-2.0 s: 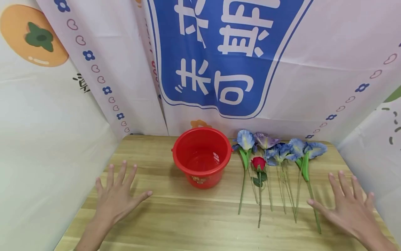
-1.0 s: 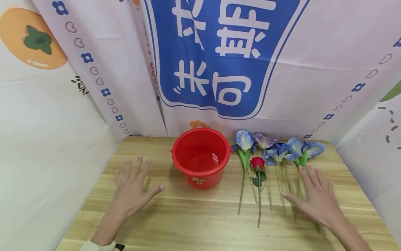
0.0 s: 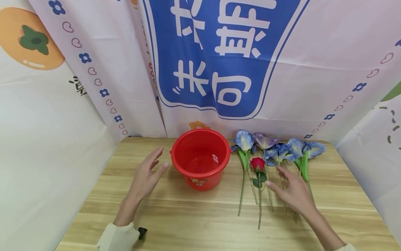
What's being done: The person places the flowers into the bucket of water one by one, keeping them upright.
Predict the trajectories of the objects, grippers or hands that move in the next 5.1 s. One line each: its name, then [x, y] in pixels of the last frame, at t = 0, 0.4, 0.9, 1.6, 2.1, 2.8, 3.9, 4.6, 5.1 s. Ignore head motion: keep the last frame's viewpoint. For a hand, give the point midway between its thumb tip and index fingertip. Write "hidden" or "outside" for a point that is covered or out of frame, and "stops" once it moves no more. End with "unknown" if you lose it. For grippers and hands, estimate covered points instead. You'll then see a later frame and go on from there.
red rose: [259, 179] [259, 179] [259, 179] [258, 181] [263, 177] [267, 164] [262, 137] [248, 124] [239, 118]
left hand: [161, 155] [163, 150] [167, 150] stops
right hand: [266, 173] [260, 175] [256, 177] [253, 179] [259, 175] [263, 160] [257, 133] [245, 118] [235, 112]

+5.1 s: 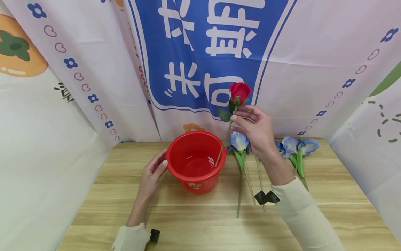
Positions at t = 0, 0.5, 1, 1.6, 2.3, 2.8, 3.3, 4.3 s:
red rose: [232, 119] [216, 126] [209, 135] [198, 140] [191, 146] [196, 148] stops
right hand: [229, 113] [212, 118] [204, 129] [191, 134] [186, 139] [204, 132] [233, 138] [240, 155]

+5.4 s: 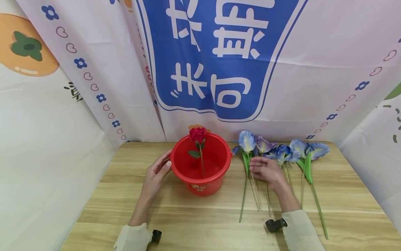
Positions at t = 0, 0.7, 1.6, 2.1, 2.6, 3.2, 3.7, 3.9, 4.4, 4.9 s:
light blue iris: [251, 165] [249, 156] [237, 129] [226, 119] [210, 122] [194, 135] [190, 140] [190, 141] [191, 145] [190, 148]
right hand: [244, 163] [244, 155] [230, 129] [219, 118] [204, 122] [188, 135] [185, 142] [185, 143] [186, 147] [194, 143]

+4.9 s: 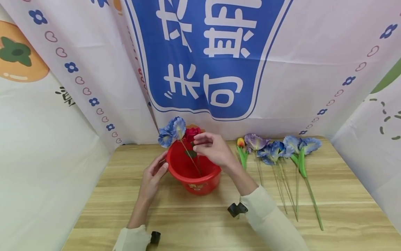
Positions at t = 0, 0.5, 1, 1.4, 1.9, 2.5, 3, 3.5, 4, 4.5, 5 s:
yellow-orange tulip: [244, 172] [244, 172] [244, 172] [244, 172] [244, 172] [244, 172] [244, 172] [244, 173] [243, 171] [242, 158] [235, 146]
right hand: [189, 143] [212, 137] [240, 140] [251, 145] [250, 150] [241, 158] [238, 161] [237, 164] [238, 161] [237, 148] [230, 136]

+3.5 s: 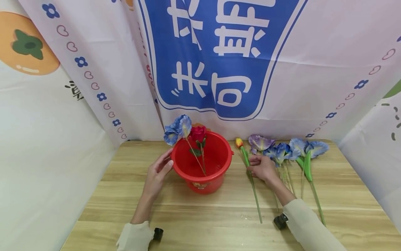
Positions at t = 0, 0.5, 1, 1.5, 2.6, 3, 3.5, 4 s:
yellow-orange tulip: [251, 174] [250, 171] [249, 159] [243, 146] [225, 116] [222, 111] [219, 114] [217, 124]
right hand: [242, 165] [243, 161] [242, 148] [236, 136] [221, 106] [218, 102] [215, 106] [211, 117]

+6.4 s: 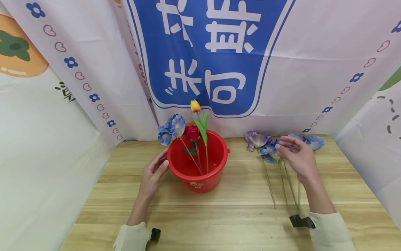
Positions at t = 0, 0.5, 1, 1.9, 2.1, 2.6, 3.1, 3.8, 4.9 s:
dark blue rose: [285, 167] [285, 167] [285, 167] [283, 167] [287, 163] [295, 152] [293, 147] [270, 144] [236, 110]
right hand: [271, 142] [282, 150] [283, 158] [277, 167] [280, 164] [285, 155] [287, 152] [270, 146] [230, 117]

